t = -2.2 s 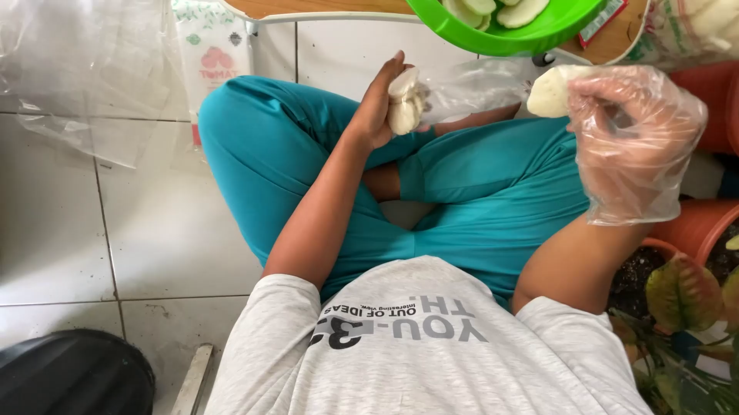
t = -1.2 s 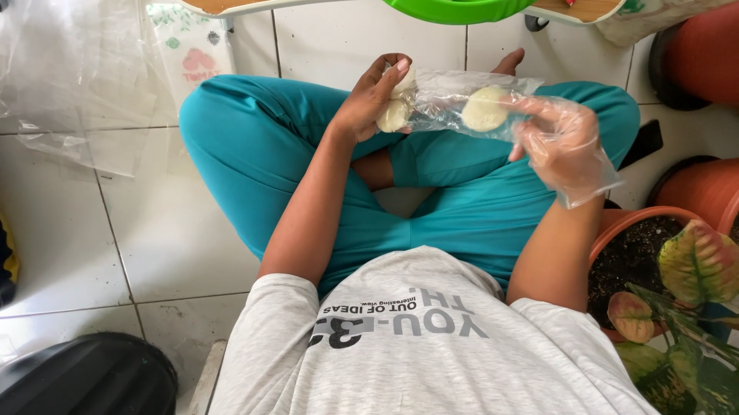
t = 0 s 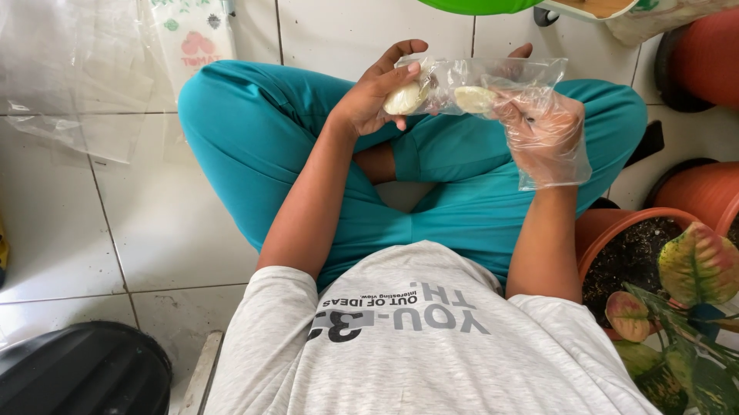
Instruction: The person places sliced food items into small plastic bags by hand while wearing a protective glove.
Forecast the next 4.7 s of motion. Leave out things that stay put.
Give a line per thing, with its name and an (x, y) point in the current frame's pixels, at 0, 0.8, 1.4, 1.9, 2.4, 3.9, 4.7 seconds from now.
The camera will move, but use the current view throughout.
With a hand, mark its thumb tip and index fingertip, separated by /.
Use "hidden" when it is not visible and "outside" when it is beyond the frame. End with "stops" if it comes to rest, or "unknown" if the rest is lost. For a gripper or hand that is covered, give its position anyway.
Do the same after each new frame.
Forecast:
small clear plastic bag of slices: (450, 88) (446, 90) (460, 99) (456, 99) (439, 95) (436, 91) (431, 101)
pale round food slice: (475, 99) (458, 100) (465, 103) (443, 95) (434, 101) (436, 109) (430, 123)
left hand: (414, 67)/(424, 42) (418, 75)/(432, 45) (420, 75)/(435, 48) (418, 74)/(431, 45) (425, 91)/(438, 54) (426, 108)/(431, 42) (420, 90)/(433, 49)
right hand: (491, 99)/(499, 86) (481, 105)/(481, 85) (500, 126)/(506, 94) (495, 132)/(497, 119) (457, 138)/(454, 101) (444, 117)/(453, 92) (451, 139)/(449, 116)

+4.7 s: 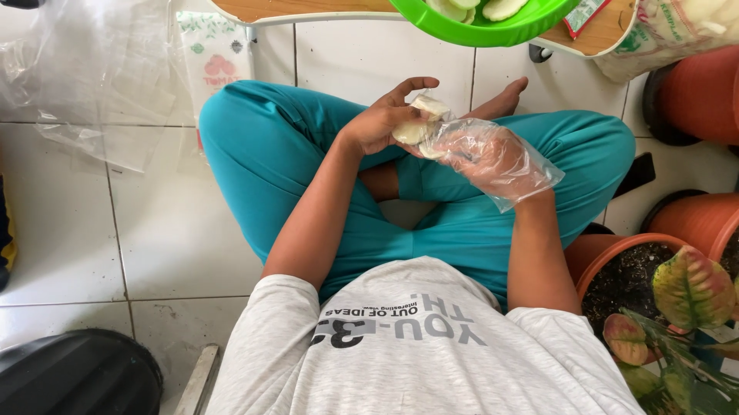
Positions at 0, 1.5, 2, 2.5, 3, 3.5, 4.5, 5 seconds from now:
small clear plastic bag of slices: (433, 127) (443, 114) (433, 89) (433, 79) (448, 91) (450, 109) (440, 106) (437, 112)
pale round food slice: hidden hidden hidden hidden outside (508, 122) (454, 115) (445, 126)
left hand: (423, 117)/(435, 81) (401, 83)/(417, 62) (372, 76)/(409, 60) (383, 74)/(401, 49) (403, 94)/(409, 52) (418, 102)/(417, 59) stops
right hand: (451, 162)/(449, 141) (508, 141)/(500, 127) (596, 28)/(610, 4) unknown

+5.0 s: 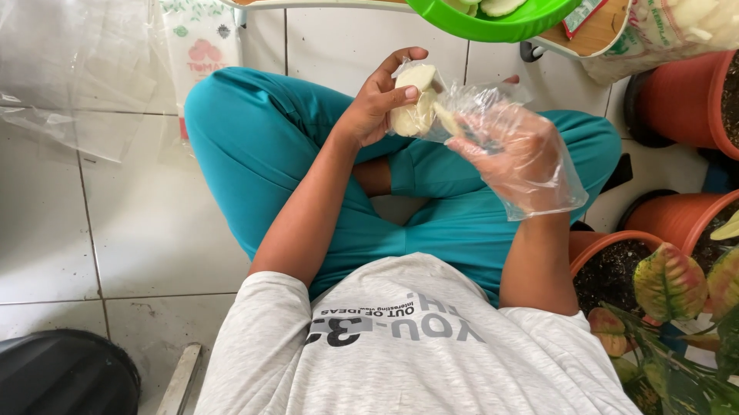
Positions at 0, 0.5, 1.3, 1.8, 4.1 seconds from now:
small clear plastic bag of slices: (439, 106) (441, 103) (437, 113) (426, 116) (439, 105)
pale round food slice: (448, 120) (452, 108) (448, 121) (429, 125) hidden
left hand: (418, 96)/(420, 51) (417, 97)/(420, 50) (426, 112)/(427, 59) (420, 108)/(429, 57) (390, 65)/(405, 56)
right hand: (454, 144)/(463, 118) (472, 121)/(474, 103) (471, 134)/(465, 119) (454, 142)/(445, 121) (531, 84)/(547, 56)

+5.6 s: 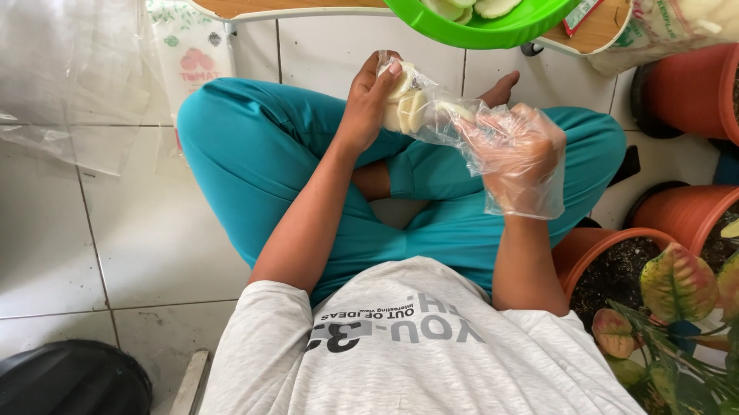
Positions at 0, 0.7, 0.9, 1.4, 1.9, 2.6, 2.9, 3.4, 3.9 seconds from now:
pale round food slice: (455, 113) (443, 108) (445, 107) (456, 102) (446, 95) (450, 125) (435, 133) (442, 126) (447, 117)
left hand: (395, 68)/(403, 63) (404, 86)/(415, 68) (402, 84)/(413, 68) (421, 119)/(424, 74) (420, 127)/(430, 73) (409, 105)/(421, 70) (407, 104)/(416, 65) (421, 134)/(430, 79) (416, 101)/(425, 70)
right hand: (462, 118)/(481, 121) (455, 120)/(464, 106) (456, 122)/(469, 111) (457, 114)/(468, 113) (453, 116)/(457, 100) (469, 136)/(491, 119) (447, 154)/(455, 136) (441, 144)/(451, 130) (459, 142)/(487, 138)

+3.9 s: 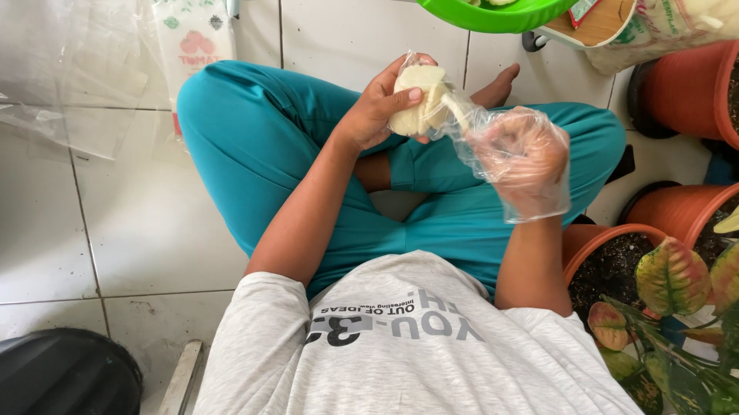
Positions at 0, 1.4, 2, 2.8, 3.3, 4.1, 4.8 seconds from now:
small clear plastic bag of slices: (434, 106) (473, 101) (456, 94) (436, 96) (429, 90) (430, 94) (440, 93)
pale round food slice: (455, 111) (462, 108) (443, 106) (452, 92) (452, 80) (442, 91) (474, 77)
left hand: (423, 94)/(433, 63) (426, 133)/(432, 81) (425, 113)/(427, 53) (433, 115)/(416, 66) (432, 119)/(421, 55) (431, 123)/(417, 46) (421, 126)/(434, 61)
right hand: (466, 136)/(495, 133) (534, 132)/(571, 92) (532, 133)/(544, 112) (462, 140)/(476, 109) (443, 106)/(468, 86) (445, 120)/(457, 87) (469, 96)/(494, 76)

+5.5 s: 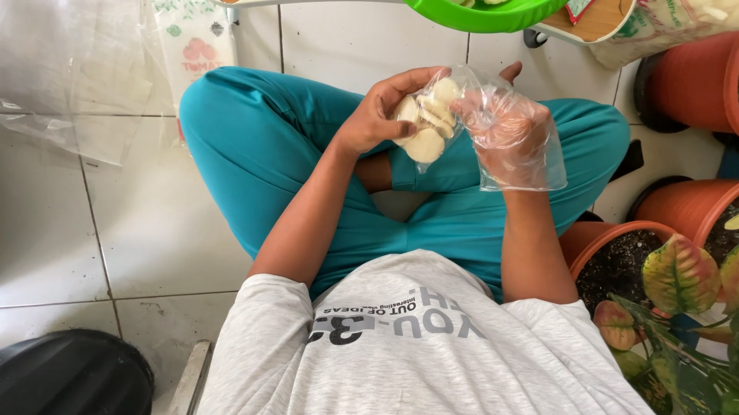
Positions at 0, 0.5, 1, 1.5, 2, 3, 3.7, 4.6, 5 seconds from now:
small clear plastic bag of slices: (434, 115) (432, 109) (426, 114) (418, 119) (422, 117) (442, 115) (442, 102) (419, 107) (429, 108)
pale round food slice: (445, 92) (430, 80) hidden hidden hidden hidden hidden hidden hidden
left hand: (419, 134)/(442, 75) (433, 117)/(444, 81) (431, 100)/(441, 81) (423, 96)/(433, 89) (425, 91)/(436, 88) (443, 132)/(446, 99) (427, 105)/(445, 76) (418, 102)/(424, 81) (415, 100)/(427, 72)
right hand: (460, 103)/(469, 96) (467, 117)/(457, 101) (443, 125)/(445, 107) (441, 131)/(446, 109) (427, 138)/(431, 110) (453, 102)/(457, 81) (428, 116)/(466, 80) (440, 110)/(444, 94) (449, 113)/(452, 102)

